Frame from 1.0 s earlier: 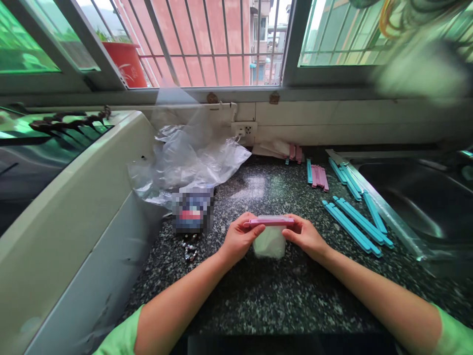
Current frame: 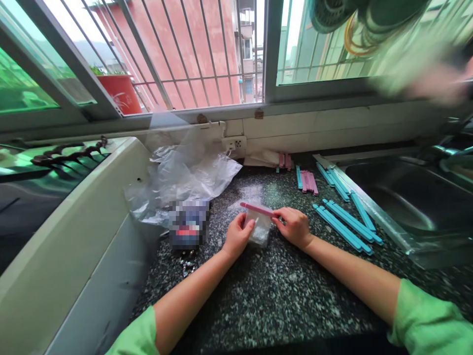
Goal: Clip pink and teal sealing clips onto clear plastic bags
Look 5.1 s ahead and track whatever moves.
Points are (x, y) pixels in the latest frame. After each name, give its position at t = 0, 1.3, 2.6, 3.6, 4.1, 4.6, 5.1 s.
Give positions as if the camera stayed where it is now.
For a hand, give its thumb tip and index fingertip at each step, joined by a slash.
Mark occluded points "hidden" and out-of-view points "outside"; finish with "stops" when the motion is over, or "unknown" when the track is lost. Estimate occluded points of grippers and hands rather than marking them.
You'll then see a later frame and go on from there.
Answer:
folded clear plastic bag with pink clip: (257, 223) (262, 159) stops
clear plastic bag: hidden hidden (168, 197) (264, 238) (267, 245) stops
left hand: (255, 220)/(253, 219) (257, 173)/(252, 164) (143, 211)/(146, 217) (276, 287)/(281, 280) (251, 248)/(253, 234) (236, 235)/(235, 225) (271, 285)/(283, 266)
right hand: (273, 217)/(273, 216) (275, 159)/(279, 164) (231, 224)/(233, 227) (279, 222)/(284, 228) (290, 227)/(280, 230) (288, 230)/(286, 231) (314, 269)/(317, 268)

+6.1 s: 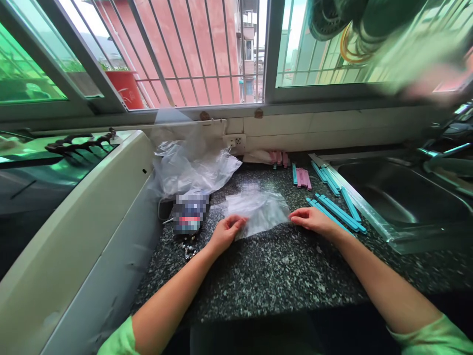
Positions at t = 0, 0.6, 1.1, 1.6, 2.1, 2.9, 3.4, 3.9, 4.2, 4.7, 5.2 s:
clear plastic bag: (257, 212) (256, 216) (256, 217) (258, 218) (258, 221) (256, 216) (253, 215) (251, 215) (254, 215) (255, 213) (255, 248)
left hand: (246, 220)/(245, 225) (242, 241)/(241, 244) (240, 226)/(236, 220) (251, 240)/(250, 245) (247, 243)/(252, 244) (241, 224)/(231, 203) (234, 219)/(226, 203) (233, 218)/(231, 209) (250, 233)/(251, 219) (243, 225)/(245, 227) (251, 216)/(249, 208)
right hand: (288, 219)/(289, 222) (287, 219)/(289, 225) (286, 222)/(292, 226) (291, 228)/(286, 225) (287, 239)/(282, 228) (283, 214)/(287, 222) (277, 206)/(282, 212) (272, 210)/(269, 204) (273, 210)/(267, 206) (277, 216)/(274, 210) (282, 220)/(276, 223)

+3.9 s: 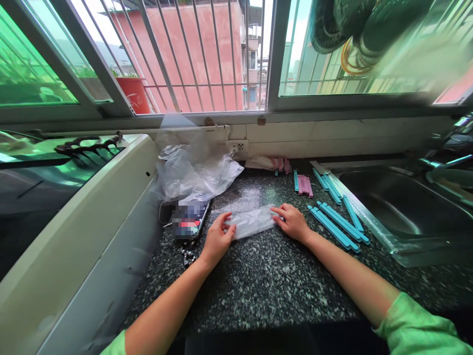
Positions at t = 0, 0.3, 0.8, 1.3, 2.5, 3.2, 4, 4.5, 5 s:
clear plastic bag: (252, 221) (255, 221) (256, 219) (256, 256) (262, 268) (259, 256) (264, 260) (260, 266) (260, 266)
left hand: (234, 224)/(232, 214) (251, 240)/(252, 225) (244, 231)/(245, 233) (253, 222)/(250, 214) (259, 221)/(261, 229) (255, 219)/(257, 219) (268, 232)/(272, 228) (261, 225)/(264, 233) (264, 236)/(263, 230)
right hand: (274, 216)/(270, 210) (274, 217)/(269, 213) (278, 223)/(276, 217) (283, 227)/(277, 230) (267, 245)/(270, 247) (269, 260)/(273, 265) (278, 226)/(282, 231) (309, 197)/(313, 196) (312, 193)/(317, 194)

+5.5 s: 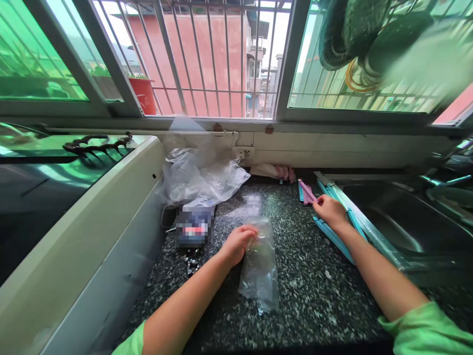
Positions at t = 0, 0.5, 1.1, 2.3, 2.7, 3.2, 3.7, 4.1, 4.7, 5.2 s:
clear plastic bag: (259, 264) (258, 262) (259, 269) (259, 276) (259, 277) (259, 276) (259, 276) (258, 274) (260, 271) (260, 269)
pink sealing clip: (307, 191) (277, 216) (273, 225) (274, 230) (272, 230) (274, 230) (272, 229) (273, 227) (280, 226) (292, 222)
left hand: (259, 234)/(257, 233) (261, 231)/(260, 236) (257, 236)/(259, 236) (258, 226)/(254, 240) (257, 226)/(253, 240) (257, 226)/(256, 239) (257, 225)/(255, 238) (256, 225)/(253, 237) stops
right hand: (315, 201)/(316, 203) (289, 231)/(290, 232) (287, 236)/(286, 235) (284, 240)/(280, 240) (284, 239)/(281, 239) (285, 238)/(282, 239) (285, 238)/(281, 238) (285, 236)/(281, 235) (289, 232)/(286, 230) (289, 230)/(289, 225)

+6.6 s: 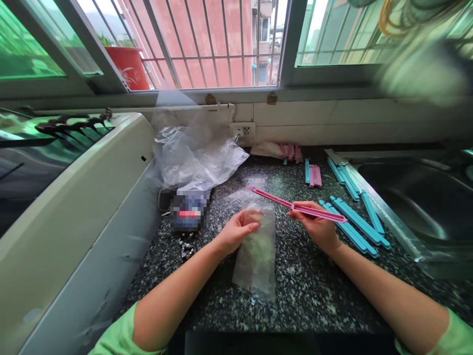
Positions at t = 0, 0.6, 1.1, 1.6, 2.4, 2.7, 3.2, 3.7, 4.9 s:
clear plastic bag: (256, 251) (259, 263) (254, 257) (254, 259) (255, 262) (254, 263) (259, 256) (259, 258) (261, 262)
pink sealing clip: (294, 206) (287, 219) (282, 220) (280, 221) (277, 225) (274, 224) (276, 221) (269, 220) (264, 221)
left hand: (261, 226)/(261, 216) (268, 235)/(269, 221) (263, 228)/(265, 220) (259, 216)/(260, 220) (261, 218)/(253, 224) (262, 220)/(255, 225) (257, 215)/(252, 219) (258, 218)/(252, 220) (261, 223)/(258, 224)
right hand: (294, 211)/(294, 205) (286, 225)/(285, 219) (283, 226)/(282, 220) (280, 227)/(280, 221) (282, 231)/(275, 224) (281, 232)/(273, 222) (282, 225)/(277, 220) (285, 227)/(283, 220) (282, 227)/(272, 220)

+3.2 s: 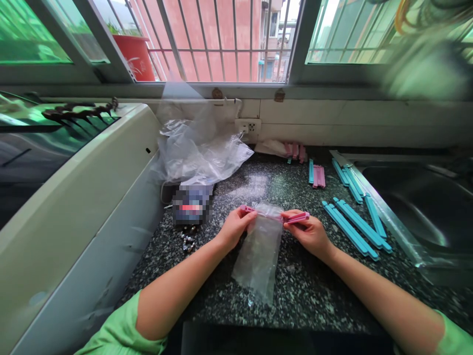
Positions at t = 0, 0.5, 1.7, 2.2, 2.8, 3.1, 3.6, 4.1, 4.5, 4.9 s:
clear plastic bag: (260, 252) (261, 255) (262, 259) (262, 258) (266, 261) (267, 263) (266, 254) (263, 253) (264, 250) (259, 243)
pink sealing clip: (279, 219) (272, 218) (266, 218) (271, 219) (270, 219) (271, 220) (274, 215) (275, 216) (267, 214) (267, 207)
left hand: (260, 212)/(254, 216) (262, 215)/(255, 217) (264, 220)/(260, 222) (263, 214)/(259, 222) (264, 218)/(263, 219) (264, 219)/(263, 222) (267, 222)/(263, 221) (270, 225)/(267, 218) (263, 216)/(261, 216) (267, 209)/(264, 210)
right hand: (285, 224)/(280, 218) (288, 225)/(286, 218) (284, 225)/(275, 218) (284, 224)/(283, 212) (282, 223)/(286, 228) (282, 222)/(286, 228) (285, 220)/(288, 225) (287, 221)/(289, 225) (281, 223)/(281, 219) (283, 216)/(281, 213)

